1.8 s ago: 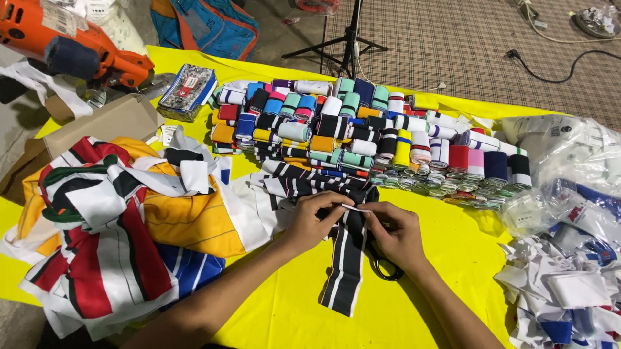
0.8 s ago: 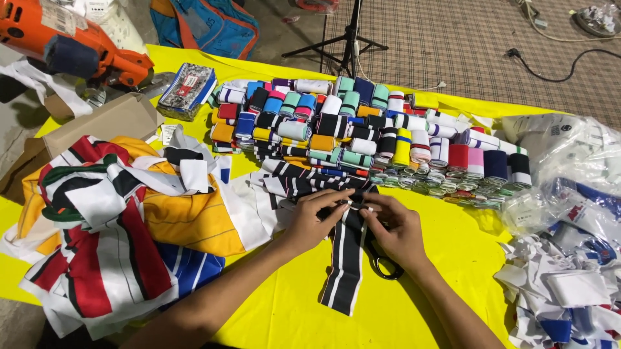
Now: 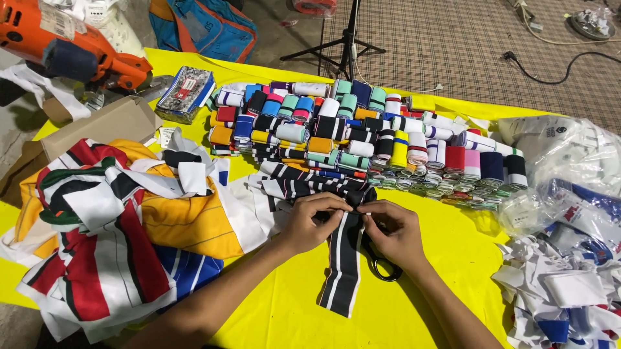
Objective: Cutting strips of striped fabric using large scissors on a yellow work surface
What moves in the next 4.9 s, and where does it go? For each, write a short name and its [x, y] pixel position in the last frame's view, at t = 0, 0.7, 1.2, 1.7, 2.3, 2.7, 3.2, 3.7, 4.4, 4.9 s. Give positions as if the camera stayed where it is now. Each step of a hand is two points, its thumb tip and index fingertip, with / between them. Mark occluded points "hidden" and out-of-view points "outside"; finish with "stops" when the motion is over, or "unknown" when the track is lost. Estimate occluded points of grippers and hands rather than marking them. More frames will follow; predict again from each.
narrow black strip with white stripes: [343, 261] [342, 260] [342, 260] [342, 258] [341, 255] [342, 252] [342, 247] [342, 244] [342, 238] [342, 236]

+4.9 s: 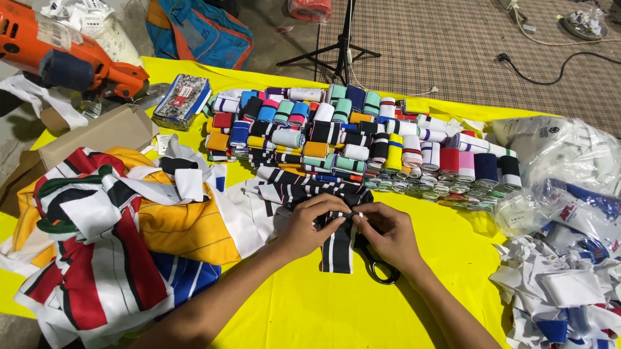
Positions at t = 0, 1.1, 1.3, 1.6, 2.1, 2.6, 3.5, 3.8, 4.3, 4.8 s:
narrow black strip with white stripes: [339, 238] [339, 230] [339, 229] [341, 225] [346, 217] [345, 213] [344, 213] [346, 212] stops
left hand: [343, 218]/[351, 210] [344, 217]/[353, 208] [344, 221]/[351, 209] [345, 219]/[352, 207] [345, 219]/[352, 205] [342, 217]/[349, 205] [337, 223]/[348, 193] [333, 222]/[342, 191] [339, 213]/[342, 202] [342, 214]/[343, 201]
right hand: [355, 221]/[353, 208] [354, 224]/[354, 208] [356, 224]/[355, 211] [355, 224]/[355, 210] [357, 223]/[356, 208] [358, 222]/[358, 208] [356, 225]/[351, 194] [359, 222]/[356, 209] [365, 212]/[362, 204] [361, 219]/[359, 204]

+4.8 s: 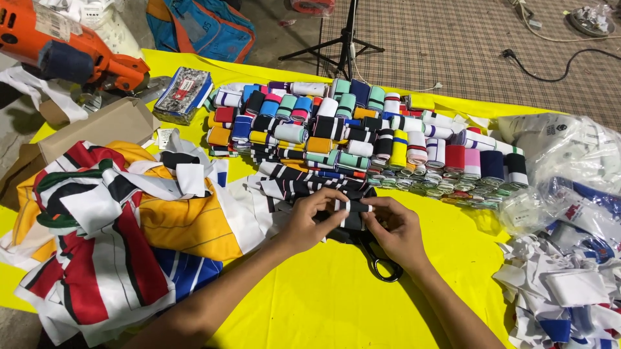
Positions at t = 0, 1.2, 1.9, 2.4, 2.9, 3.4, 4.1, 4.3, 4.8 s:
narrow black strip with white stripes: [353, 207] [350, 210] [350, 208] [300, 145] [297, 122] [298, 126] hidden hidden hidden
left hand: [345, 211]/[346, 198] [348, 219]/[352, 201] [344, 214]/[350, 199] [291, 150]/[293, 133] [286, 120]/[286, 114] [291, 126]/[291, 124] [289, 137]/[295, 125] [290, 141]/[295, 127] [288, 159]/[294, 126]
right hand: [364, 217]/[362, 201] [359, 220]/[358, 204] [356, 216]/[357, 204] [311, 155]/[307, 143] [304, 119]/[303, 117] [304, 125]/[303, 122] [302, 137]/[302, 127] [300, 145]/[300, 130] [298, 160]/[295, 130]

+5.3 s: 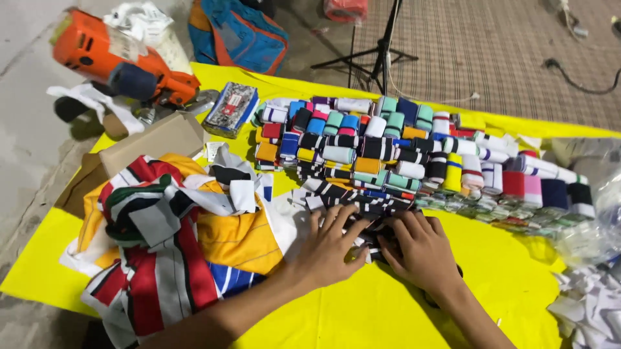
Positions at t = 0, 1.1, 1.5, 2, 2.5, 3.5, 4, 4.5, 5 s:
large black-handled scissors: hidden [421, 271] [408, 261] [406, 257] [409, 257] [459, 267] [473, 275] [468, 282] [473, 280]
black striped fabric piece with white edging: [357, 209] [357, 209] [357, 209] [357, 209] [357, 209] [366, 227] [367, 232] [358, 232] [341, 222]
left hand: [367, 251]/[367, 223] [388, 255]/[383, 253] [388, 267]/[383, 262] [390, 258]/[385, 253] [388, 256]/[387, 252] [395, 284]/[412, 260] [339, 220]/[350, 221] [299, 209]/[299, 183] [365, 245]/[362, 259]
right hand: [381, 240]/[391, 228] [402, 235]/[402, 238] [396, 246]/[399, 236] [399, 267]/[407, 252] [400, 265]/[407, 253] [433, 266]/[445, 245] [433, 268]/[438, 253] [431, 277]/[440, 259] [433, 275]/[446, 262]

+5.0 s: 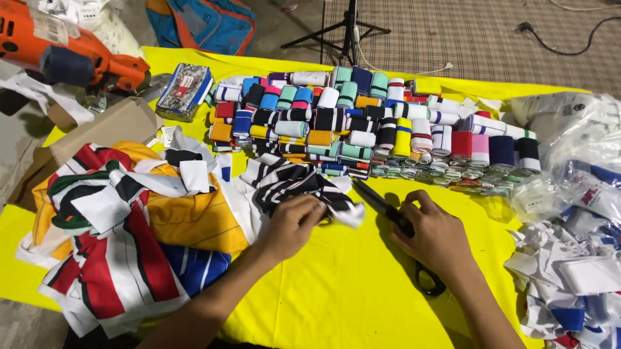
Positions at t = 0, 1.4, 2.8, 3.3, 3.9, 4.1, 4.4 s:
large black-handled scissors: [401, 221] [429, 277] stops
black striped fabric piece with white edging: [299, 191] [320, 214] [300, 197] [301, 222] [310, 220] stops
left hand: [322, 210]/[322, 224] [367, 261]/[365, 230] [324, 225]/[321, 195] [335, 253]/[356, 191] [338, 216]/[352, 205] [344, 223]/[353, 231] [349, 224]/[360, 222]
right hand: [391, 230]/[403, 216] [400, 215]/[377, 216] [363, 178]/[354, 191] [333, 231]/[334, 247] [369, 219]/[369, 215] [364, 212]/[364, 209] [368, 202]/[367, 199]

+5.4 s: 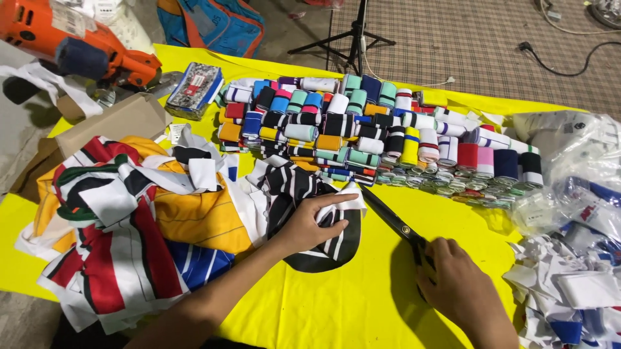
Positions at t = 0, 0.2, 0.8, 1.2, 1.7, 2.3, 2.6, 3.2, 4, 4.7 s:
large black-handled scissors: [407, 231] [408, 230] [411, 239] [416, 241] [402, 252] [392, 252] [392, 251] [389, 252] [388, 249] [385, 247]
left hand: [346, 221]/[357, 196] [347, 220]/[357, 193] [339, 217]/[350, 197] [331, 210]/[340, 187] [334, 225]/[349, 201] [339, 239]/[356, 218] [339, 240]/[358, 219] [340, 240]/[359, 217] [339, 240]/[359, 212] [341, 239]/[361, 208]
right hand: [415, 273]/[425, 259] [430, 292]/[441, 271] [411, 264]/[430, 275] [429, 283]/[438, 284] [439, 293]/[427, 278] [423, 289]/[427, 296] [422, 287]/[426, 295] [422, 290]/[423, 294] [419, 286]/[430, 298] [416, 286]/[428, 296]

